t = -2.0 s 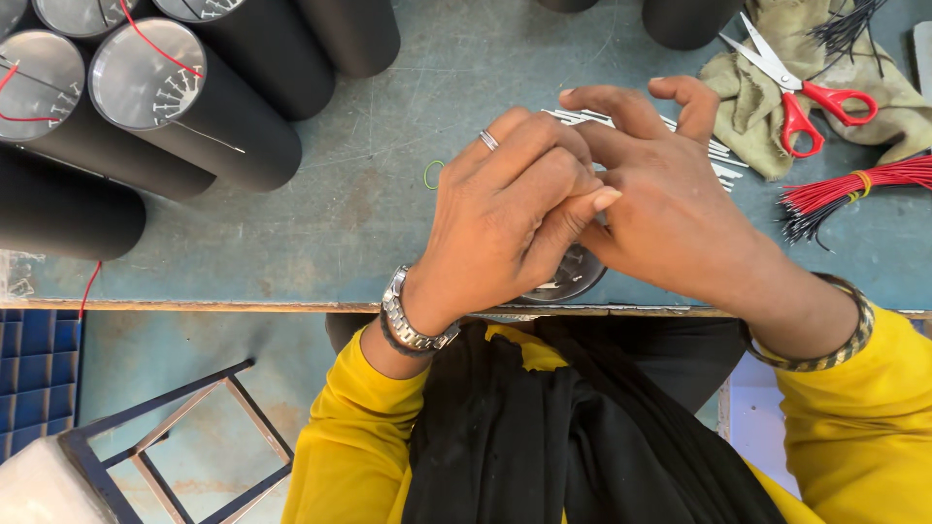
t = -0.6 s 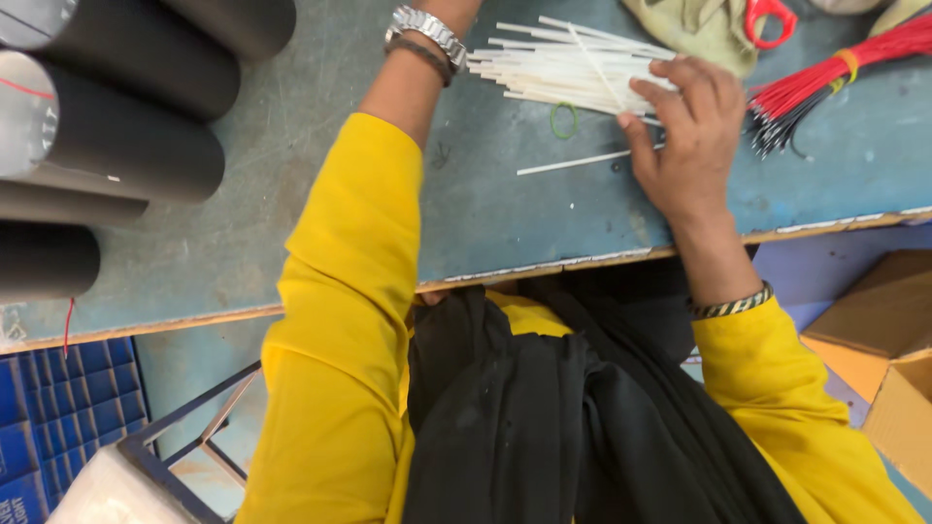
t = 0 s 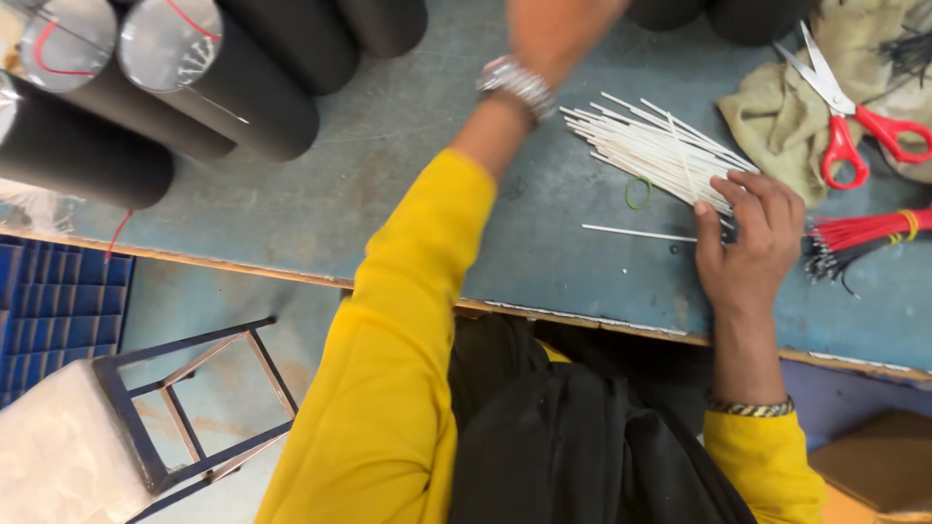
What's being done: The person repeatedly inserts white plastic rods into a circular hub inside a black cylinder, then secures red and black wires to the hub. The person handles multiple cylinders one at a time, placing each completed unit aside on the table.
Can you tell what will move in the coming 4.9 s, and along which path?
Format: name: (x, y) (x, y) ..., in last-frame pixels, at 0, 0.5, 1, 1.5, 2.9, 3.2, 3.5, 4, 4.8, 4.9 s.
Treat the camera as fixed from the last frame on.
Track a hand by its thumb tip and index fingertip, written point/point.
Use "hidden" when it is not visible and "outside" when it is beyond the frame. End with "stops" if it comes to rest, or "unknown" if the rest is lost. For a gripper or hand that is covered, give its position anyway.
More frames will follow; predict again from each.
black cylinder with wires: (386, 23) (424, 26) (551, 275) stops
white plastic rod: (644, 234) (644, 234) (631, 229) outside (826, 172) (701, 184) (659, 222) (649, 490) outside outside
right hand: (704, 207)/(716, 190) (696, 201)/(707, 193) (687, 258)/(679, 238) (784, 192)/(809, 162) (656, 214)/(667, 192) (568, 218)/(584, 202) (524, 215)/(524, 198) (611, 288)/(605, 301) (741, 490)/outside (736, 452)/(790, 469)

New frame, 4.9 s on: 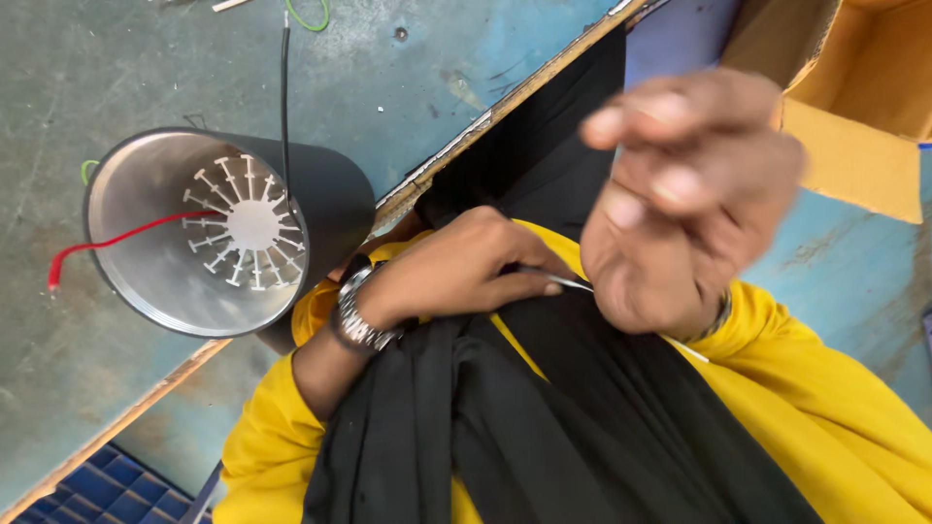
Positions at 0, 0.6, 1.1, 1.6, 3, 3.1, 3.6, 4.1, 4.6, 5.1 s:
white plastic rod: (641, 320) (634, 177) outside outside outside outside (299, 63) (239, 200) (294, 136) hidden
left hand: (553, 293)/(570, 279) (432, 284)/(409, 272) (297, 158)/(265, 142) (316, 159)/(306, 172) (296, 167)/(233, 125) (291, 162)/(258, 126) (271, 198)/(236, 156) (235, 207)/(211, 180) (270, 216)/(175, 169) (274, 168)/(231, 152)
right hand: (619, 177)/(662, 156) (538, 221)/(491, 176) (417, 56)/(416, 38) (423, 4)/outside (315, 64)/(293, 26) (302, 66)/(280, 28) (306, 149)/(279, 131) (304, 149)/(271, 145) (331, 149)/(329, 123) (339, 151)/(319, 119)

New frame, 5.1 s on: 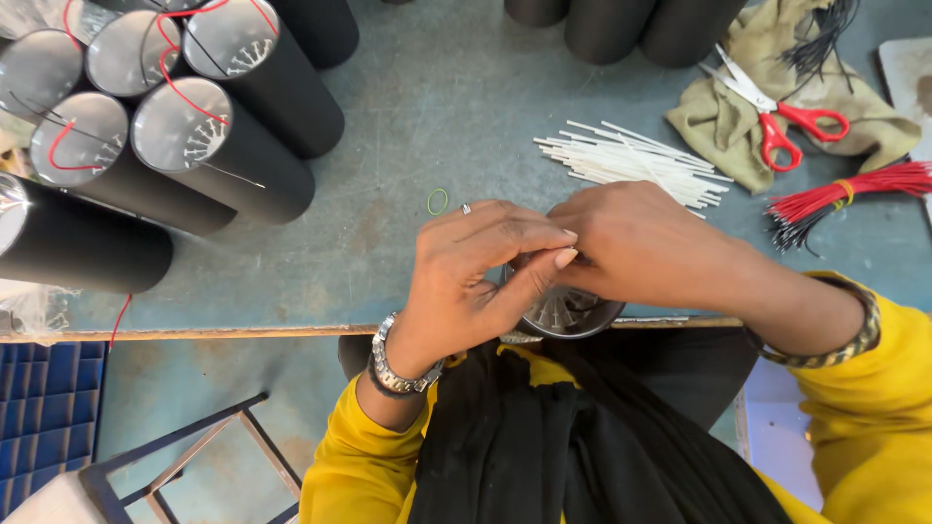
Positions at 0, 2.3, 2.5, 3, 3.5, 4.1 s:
white plastic rod: hidden (700, 191) (721, 199) (754, 191) (735, 200) hidden
left hand: (566, 256)/(564, 236) (640, 324)/(647, 298) (624, 309)/(621, 292) (631, 256)/(629, 250) (632, 273)/(623, 270) (686, 222)/(672, 200)
right hand: (556, 271)/(559, 247) (728, 175)/(710, 176) (743, 193)/(749, 178) (712, 220)/(705, 206) (690, 236)/(683, 220) (666, 190)/(673, 185)

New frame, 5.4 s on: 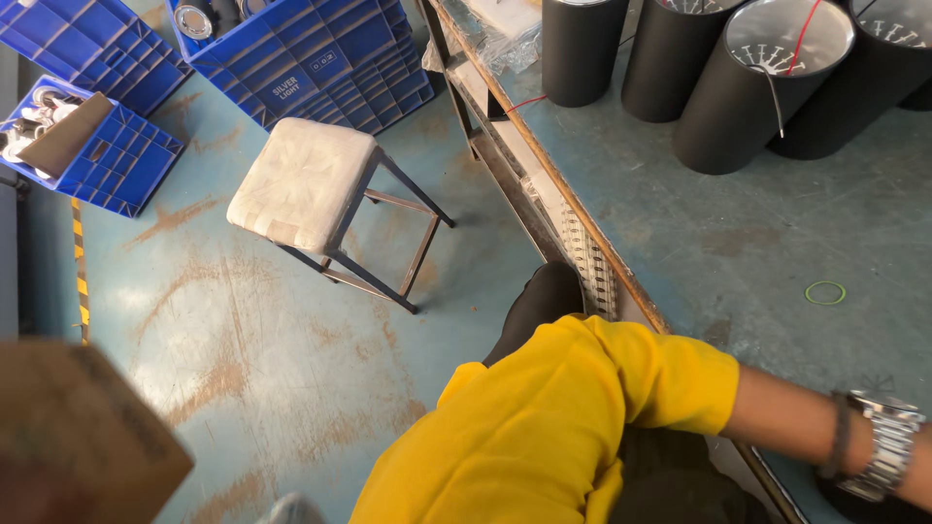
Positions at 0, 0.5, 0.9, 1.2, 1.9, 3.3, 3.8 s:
right hand: (750, 372)/(767, 366) (773, 406)/(793, 399) unknown

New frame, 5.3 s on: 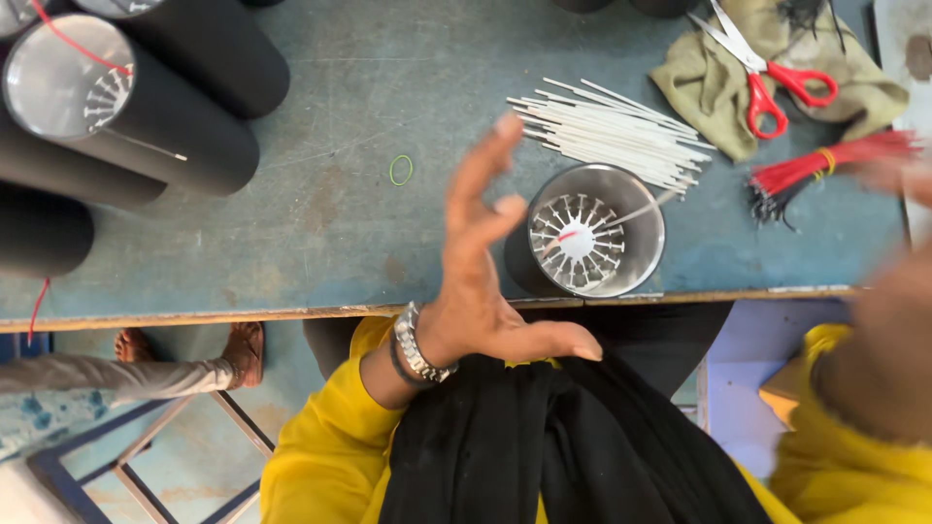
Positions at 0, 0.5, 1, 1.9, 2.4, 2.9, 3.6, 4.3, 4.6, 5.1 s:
black cylinder with wires: (588, 233) (512, 152) outside outside outside stops
black cylinder with wires: outside outside outside outside hidden hidden (569, 221) stops
white plastic rod: (638, 213) (567, 57) hidden hidden hidden hidden hidden hidden hidden hidden
white plastic rod: hidden hidden hidden hidden hidden hidden (583, 96) (697, 124) (702, 122) (616, 191)
left hand: (607, 344)/(560, 192) (549, 221)/(482, 148) outside outside unknown

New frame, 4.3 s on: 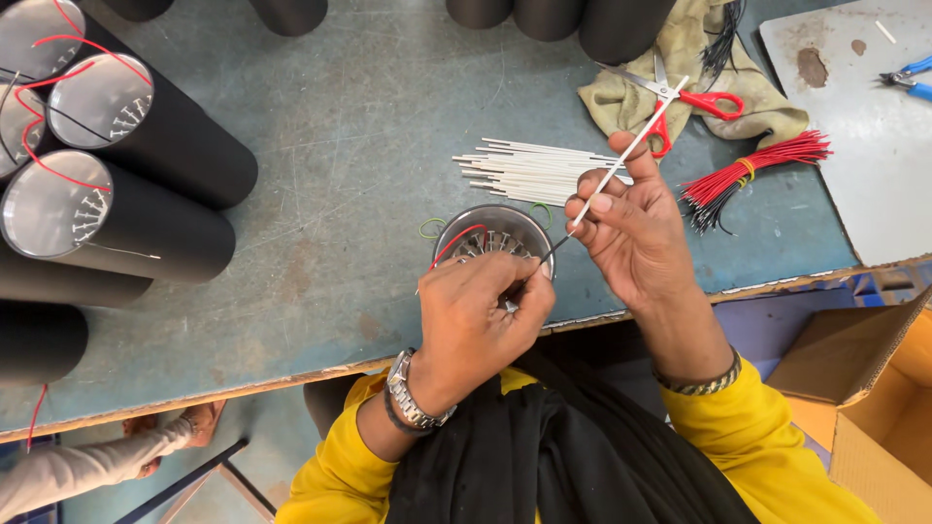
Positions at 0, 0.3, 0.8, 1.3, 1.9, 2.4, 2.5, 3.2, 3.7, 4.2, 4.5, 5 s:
black cylinder with wires: (492, 255) (492, 255) (492, 255) (492, 255) (492, 255) (463, 282) (461, 284) (490, 246) stops
white plastic rod: (629, 151) (632, 150) (558, 223) (407, 239) (394, 298) (446, 295) (460, 287) hidden hidden hidden hidden hidden
left hand: (539, 269)/(532, 272) (535, 269)/(525, 274) (468, 278)/(460, 256) (399, 292)/(405, 260) (315, 286)/(322, 256) (452, 335)/(420, 222) (466, 330)/(439, 220) (540, 245)/(528, 239) (531, 246)/(509, 243) (547, 291)/(530, 279) (544, 269)/(527, 263) (547, 270)/(533, 263)
right hand: (600, 199)/(613, 137) (597, 203)/(614, 138) (495, 263)/(508, 228) (429, 275)/(423, 252) (435, 294)/(440, 285) (465, 297)/(461, 283) (476, 304)/(480, 297) (531, 274)/(538, 256) (525, 279)/(527, 259) (549, 296)/(528, 277) (539, 289)/(533, 267) (542, 291)/(538, 274)

